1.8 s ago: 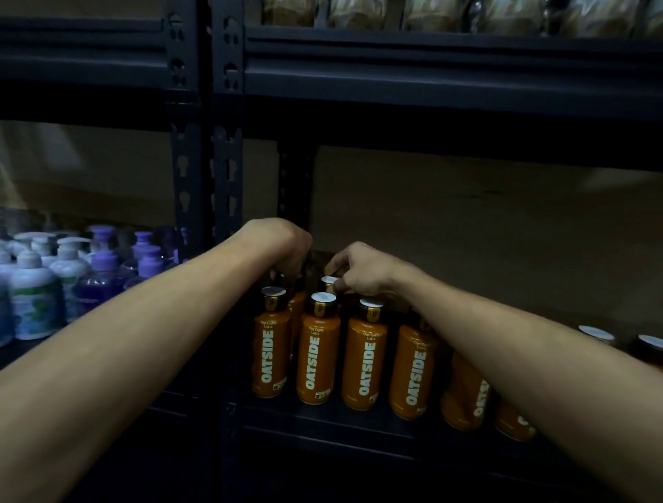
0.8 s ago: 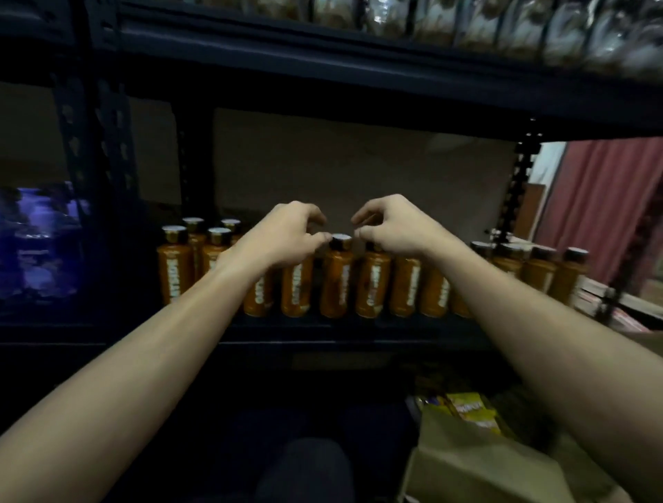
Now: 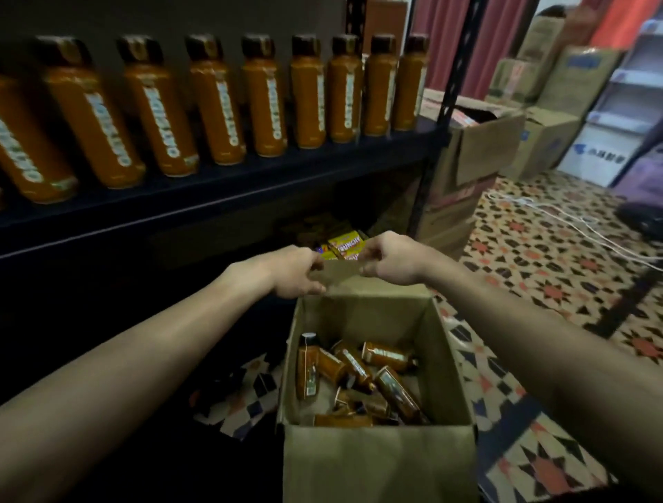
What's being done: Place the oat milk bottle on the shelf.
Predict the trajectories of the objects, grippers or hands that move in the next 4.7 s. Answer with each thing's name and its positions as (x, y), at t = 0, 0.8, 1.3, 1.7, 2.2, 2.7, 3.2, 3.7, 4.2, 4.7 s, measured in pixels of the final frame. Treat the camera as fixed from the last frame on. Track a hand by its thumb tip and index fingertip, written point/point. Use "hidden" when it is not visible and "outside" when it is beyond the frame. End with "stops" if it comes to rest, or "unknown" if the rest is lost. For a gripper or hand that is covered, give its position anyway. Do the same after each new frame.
orange Oatside bottle: (308, 368) (315, 370) (313, 376) (319, 368) (327, 331) (278, 263) (93, 88) outside outside outside
orange Oatside bottle: (387, 357) (386, 346) (384, 353) (380, 348) (368, 322) (332, 253) (226, 101) outside outside outside
left hand: (327, 289)/(324, 267) (322, 357)/(328, 335) (312, 353)/(316, 345) (318, 356)/(325, 338) (320, 325)/(316, 307) (280, 226)/(263, 210) outside outside outside outside
right hand: (359, 270)/(360, 264) (393, 361)/(398, 359) (393, 374)/(399, 347) (395, 355)/(396, 347) (365, 315)/(376, 304) (315, 227)/(328, 211) outside/(210, 10) outside outside outside/(2, 23)

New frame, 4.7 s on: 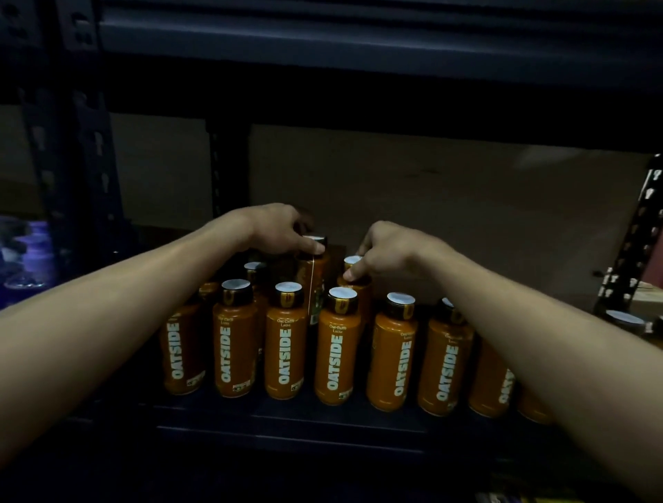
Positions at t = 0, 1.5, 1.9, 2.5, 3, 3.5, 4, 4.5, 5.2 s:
orange Oatside bottle: (314, 278) (311, 301) (308, 301) (305, 299) (304, 291) stops
orange Oatside bottle: (354, 285) (356, 293) (347, 287) (340, 288) stops
left hand: (324, 246)/(313, 230) (304, 278)/(319, 260) (299, 275)/(313, 266) (293, 273)/(309, 264) (278, 257)/(287, 240) (255, 277)/(263, 267) (288, 236)/(285, 212) (462, 413)/(454, 364) outside
right hand: (344, 273)/(356, 263) (353, 286)/(357, 280) (350, 284)/(344, 277) (348, 282)/(338, 275) (357, 276)/(338, 256) (343, 266)/(331, 257) (356, 259)/(350, 246) (517, 399)/(505, 367) outside

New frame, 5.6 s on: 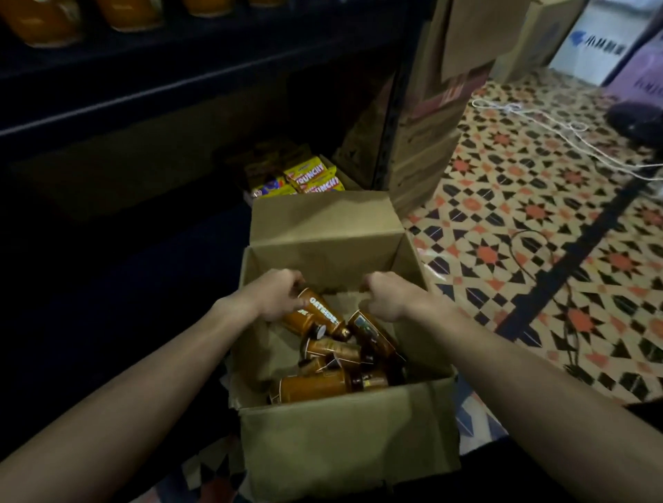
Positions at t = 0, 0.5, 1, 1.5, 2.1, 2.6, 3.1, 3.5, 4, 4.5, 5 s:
orange Oatside bottle: (302, 323) (304, 318) (294, 314) (290, 313) (303, 284) (249, 216) outside hidden hidden outside outside
orange Oatside bottle: (374, 337) (365, 326) (358, 310) (355, 294) (360, 259) (328, 182) outside hidden hidden outside outside
left hand: (309, 301)/(305, 281) (302, 320)/(298, 299) (316, 328)/(326, 305) (318, 327)/(328, 303) (313, 269)/(299, 255) (255, 168)/(229, 159) outside unknown
right hand: (362, 304)/(359, 292) (370, 346)/(373, 325) (353, 325)/(369, 305) (350, 289)/(363, 272) (352, 247)/(368, 233) (316, 136)/(333, 115) outside unknown

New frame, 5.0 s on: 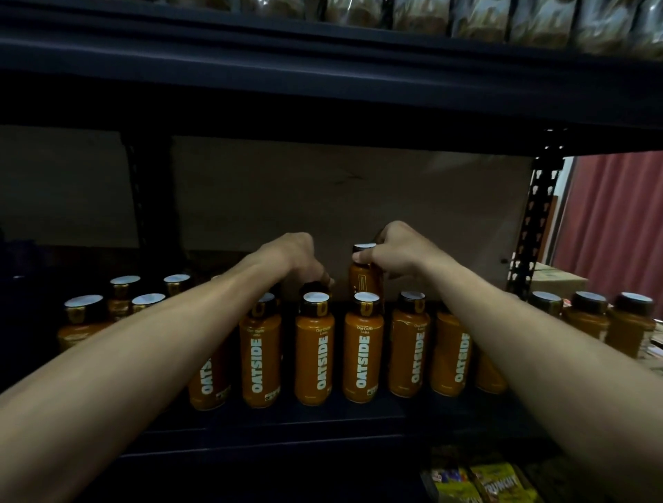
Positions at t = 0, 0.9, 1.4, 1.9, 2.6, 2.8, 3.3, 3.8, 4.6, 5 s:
orange Oatside bottle: (365, 278) (360, 290) (348, 294) (348, 294) (347, 297) (349, 295) hidden hidden (343, 301) (343, 301)
left hand: (332, 279)/(309, 264) (327, 259)/(317, 259) (303, 256)/(313, 249) (308, 282)/(323, 271) (319, 281)/(321, 274) (320, 272)/(318, 267) (265, 287)/(272, 266) (274, 287)/(276, 279) (224, 288)/(233, 275) (244, 271)/(235, 257)
right hand: (352, 253)/(371, 253) (369, 279)/(357, 260) (346, 275)/(346, 274) (356, 281)/(343, 276) (351, 282)/(350, 278) (351, 283)/(352, 275) (309, 276)/(309, 263) (307, 280)/(308, 272) (305, 258)/(312, 258) (322, 252)/(329, 254)

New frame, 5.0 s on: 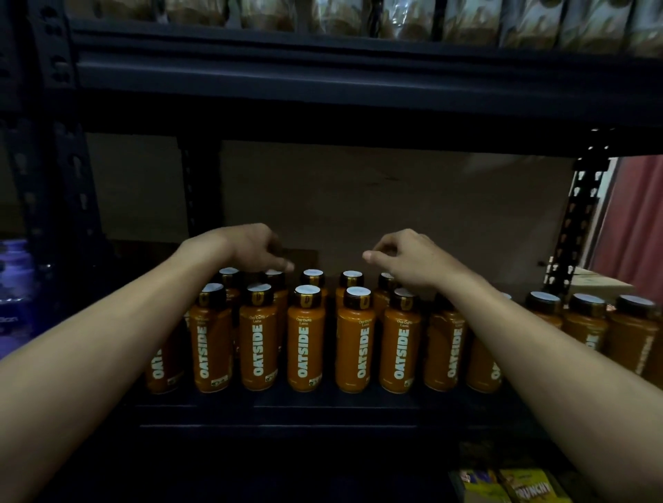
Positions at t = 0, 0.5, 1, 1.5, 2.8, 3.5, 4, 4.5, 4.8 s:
orange Oatside bottle: hidden hidden outside outside outside outside outside outside (558, 493)
orange Oatside bottle: hidden hidden outside outside outside outside outside outside (598, 480)
left hand: (291, 265)/(281, 253) (427, 312)/(409, 289) outside outside outside outside outside outside (560, 402)/(551, 388)
right hand: (364, 250)/(369, 252) (481, 316)/(480, 313) outside outside outside outside outside outside (594, 407)/(592, 390)

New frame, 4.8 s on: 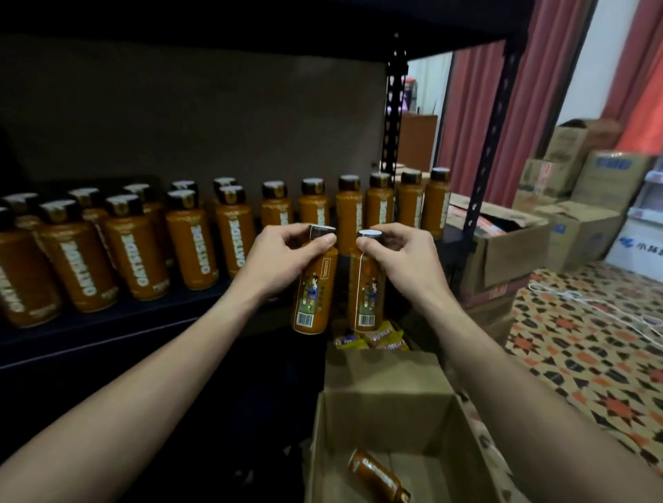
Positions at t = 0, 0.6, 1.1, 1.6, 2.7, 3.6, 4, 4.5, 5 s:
orange Oatside bottle: (315, 283) (251, 121) (255, 139) (268, 174) (262, 183) (261, 181) (262, 181) stops
orange Oatside bottle: (368, 284) (328, 128) (304, 157) (299, 189) stops
left hand: (333, 236)/(334, 232) (239, 63)/(226, 72) (256, 102)/(246, 112) (273, 167)/(263, 154) (268, 167)/(259, 165) (261, 182)/(265, 175) (262, 182)/(265, 178) stops
right hand: (359, 237)/(364, 229) (339, 62)/(351, 81) (296, 119)/(306, 126) (289, 176)/(298, 166) (306, 159)/(298, 163) (290, 172)/(300, 173) stops

